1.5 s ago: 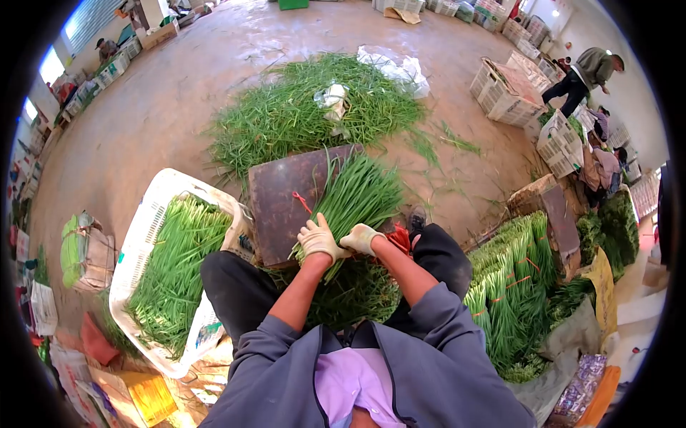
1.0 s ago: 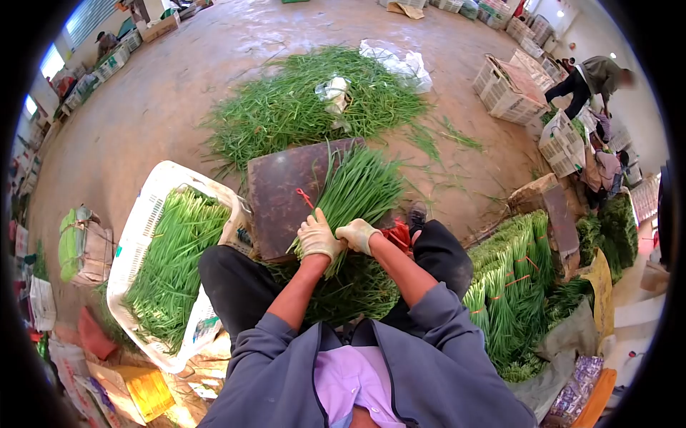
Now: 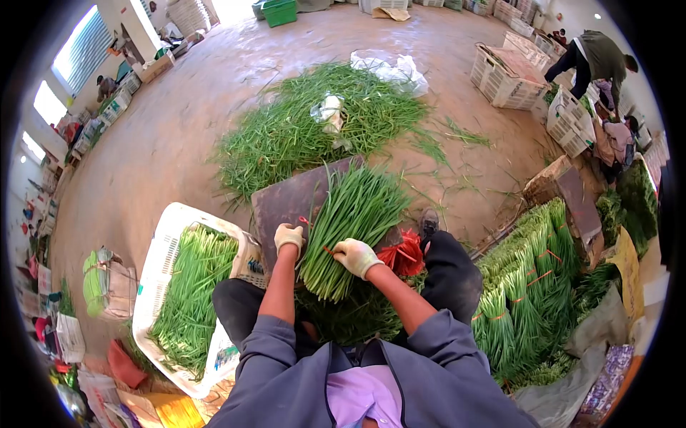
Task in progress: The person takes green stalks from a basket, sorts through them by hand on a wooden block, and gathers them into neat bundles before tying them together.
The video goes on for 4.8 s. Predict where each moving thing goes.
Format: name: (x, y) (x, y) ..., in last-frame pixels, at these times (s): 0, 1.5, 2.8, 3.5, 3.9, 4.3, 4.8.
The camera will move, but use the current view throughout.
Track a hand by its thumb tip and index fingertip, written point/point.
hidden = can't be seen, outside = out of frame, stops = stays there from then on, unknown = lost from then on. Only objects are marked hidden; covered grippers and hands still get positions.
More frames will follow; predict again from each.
bundle of green stalks: (348, 225) (354, 220) (336, 216) (332, 210) (324, 222) (312, 196) (338, 232)
red tie string: (305, 225) (319, 245) hidden (305, 243) (304, 247) (294, 245) (266, 251)
left hand: (303, 226)/(293, 224) (320, 244)/(312, 233) (314, 241)/(310, 225) (315, 260)/(298, 237) (314, 259)/(320, 253) (326, 266)/(298, 228) (310, 248)/(307, 226)
right hand: (335, 256)/(336, 253) (324, 248)/(330, 248) (318, 244)/(316, 243) (319, 236)/(318, 245) (327, 241)/(324, 244) (315, 245)/(326, 219) (341, 291)/(336, 267)

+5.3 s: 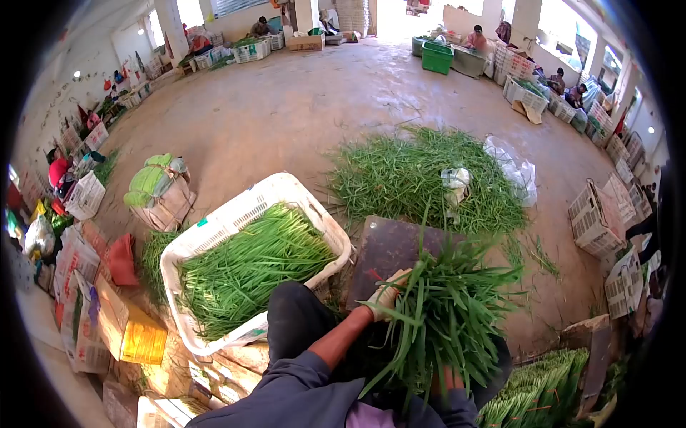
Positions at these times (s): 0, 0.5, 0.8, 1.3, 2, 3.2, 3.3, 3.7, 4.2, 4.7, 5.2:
bundle of green stalks: (445, 300) (452, 265) (426, 265) (423, 268) (421, 275) (434, 280) (430, 279) (431, 281) (430, 279) (432, 276) (555, 352)
red tie string: (378, 272) (381, 267) (394, 278) (397, 280) (385, 283) (419, 280) (414, 280) (405, 282) (402, 289) (411, 303) (496, 371)
left hand: (408, 307)/(410, 271) (414, 306)/(414, 283) (398, 301)/(388, 277) (401, 312)/(385, 275) (378, 312)/(375, 278) (385, 300)/(388, 288) (385, 302)/(389, 289) (401, 325)/(389, 280) (395, 314)/(383, 290) (410, 313)/(403, 290) (476, 371)/(525, 331)
right hand: (418, 358)/(420, 339) (402, 299)/(407, 279) (414, 301)/(408, 301) (399, 315)/(394, 302) (432, 289)/(433, 287) (409, 291)/(411, 288) (409, 288)/(409, 289) (408, 288)/(403, 296) (409, 290)/(408, 302) (424, 319)/(421, 314) (522, 370)/(534, 344)

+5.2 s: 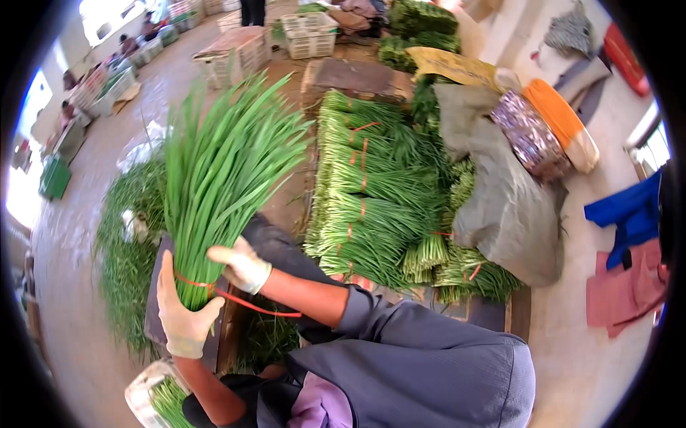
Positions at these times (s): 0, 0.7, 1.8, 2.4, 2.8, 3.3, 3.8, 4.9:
bundle of green stalks: (214, 198) (408, 137) hidden hidden hidden hidden hidden hidden
red tie string: (211, 287) (389, 132) hidden hidden hidden hidden hidden hidden
left hand: (209, 309)/(165, 261) (198, 325)/(167, 310) outside outside (174, 416)/(166, 422) (173, 415)/(168, 419) (181, 415)/(171, 418) outside/(173, 427)
right hand: (212, 255)/(201, 228) (412, 128)/(391, 126) (202, 268)/(203, 268) (204, 324)/(200, 320) (216, 314)/(213, 309) (214, 320)/(212, 315) (198, 328)/(194, 323) (183, 410)/(179, 404)

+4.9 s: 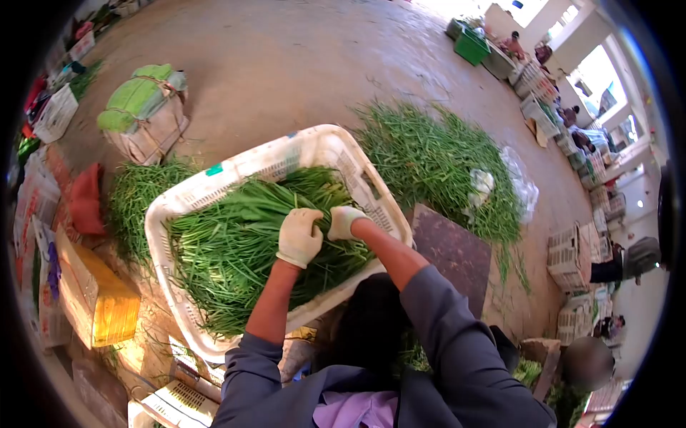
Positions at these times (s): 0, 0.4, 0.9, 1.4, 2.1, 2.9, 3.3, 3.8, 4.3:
bunch of loose green stalks: (281, 210) (311, 206) (454, 246) (474, 297) (470, 305) (470, 279) (479, 282) (513, 313) (508, 316)
left hand: (316, 233)/(321, 218) (318, 252)/(320, 232) (314, 244)/(317, 221) (438, 313)/(434, 315) (480, 293)/(478, 289) (485, 245)/(480, 253) (491, 257)/(489, 261) (508, 311)/(514, 295) (452, 331)/(450, 308)
right hand: (333, 233)/(338, 225) (359, 228)/(365, 221) (453, 310)/(456, 299) (462, 334)/(456, 326) (448, 366)/(451, 337) (453, 351)/(461, 338) (457, 344)/(459, 340) (508, 330)/(524, 305) (535, 320)/(535, 311)

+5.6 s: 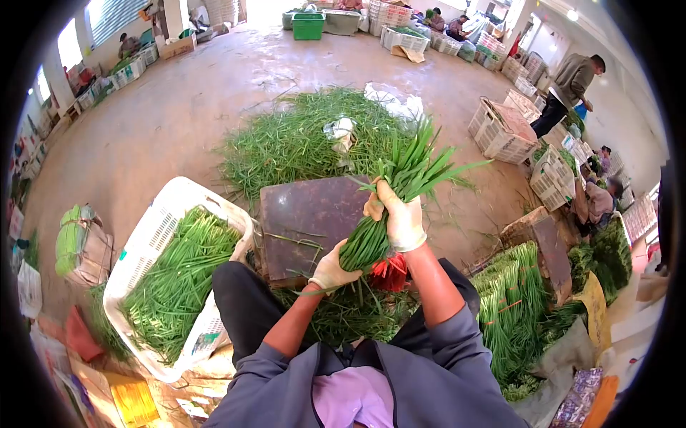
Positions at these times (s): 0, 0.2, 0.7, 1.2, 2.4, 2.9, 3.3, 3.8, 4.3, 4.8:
bunch of loose green stalks: (388, 205) (388, 209) (415, 200) (405, 229) (418, 222) (424, 222) (397, 222) (377, 224) (331, 191) (254, 233)
left hand: (360, 272)/(345, 235) (353, 272)/(348, 251) (330, 289)/(328, 276) (350, 237)/(344, 229) (325, 251)/(322, 236) (322, 255)/(324, 268) (341, 262)/(335, 267) (315, 275)/(309, 268) (350, 261)/(328, 213) (253, 207)/(248, 197)
right hand: (380, 184)/(376, 184) (383, 183)/(379, 184) (447, 150)/(436, 151) (445, 182)/(430, 183) (479, 169)/(465, 170) (480, 166)/(468, 166) (444, 169)/(428, 168) (428, 163)/(415, 167) (304, 209)/(302, 203) (317, 286)/(318, 259)

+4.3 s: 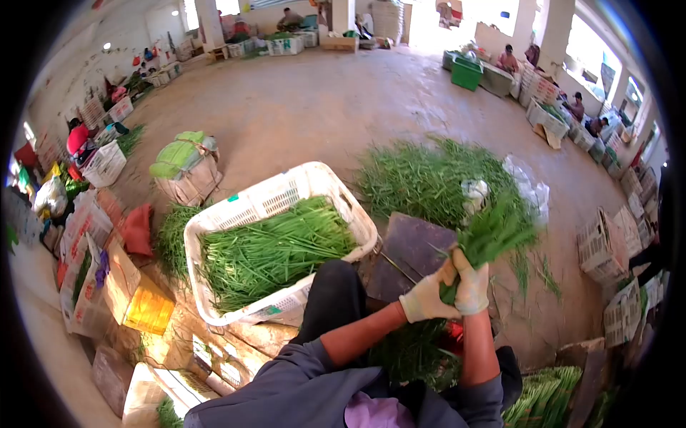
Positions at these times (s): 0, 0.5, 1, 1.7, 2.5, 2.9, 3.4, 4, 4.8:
bunch of loose green stalks: (477, 248) (388, 250) (376, 236) (382, 246) (398, 264) (372, 249) (393, 256) (381, 251) (406, 267)
left hand: (460, 312)/(462, 265) (403, 229)/(399, 217) (365, 202)/(366, 205) (361, 211)/(368, 219) (387, 235)/(389, 232) (346, 223)/(359, 226) (364, 227)/(376, 231) (357, 226)/(370, 230) (385, 232)/(390, 236)
right hand: (453, 253)/(453, 248) (411, 320)/(422, 298) (428, 316)/(435, 308) (447, 296)/(446, 291) (433, 286)/(434, 279) (476, 304)/(474, 302) (423, 285)/(429, 282) (459, 293)/(457, 289) (446, 299)/(454, 288)

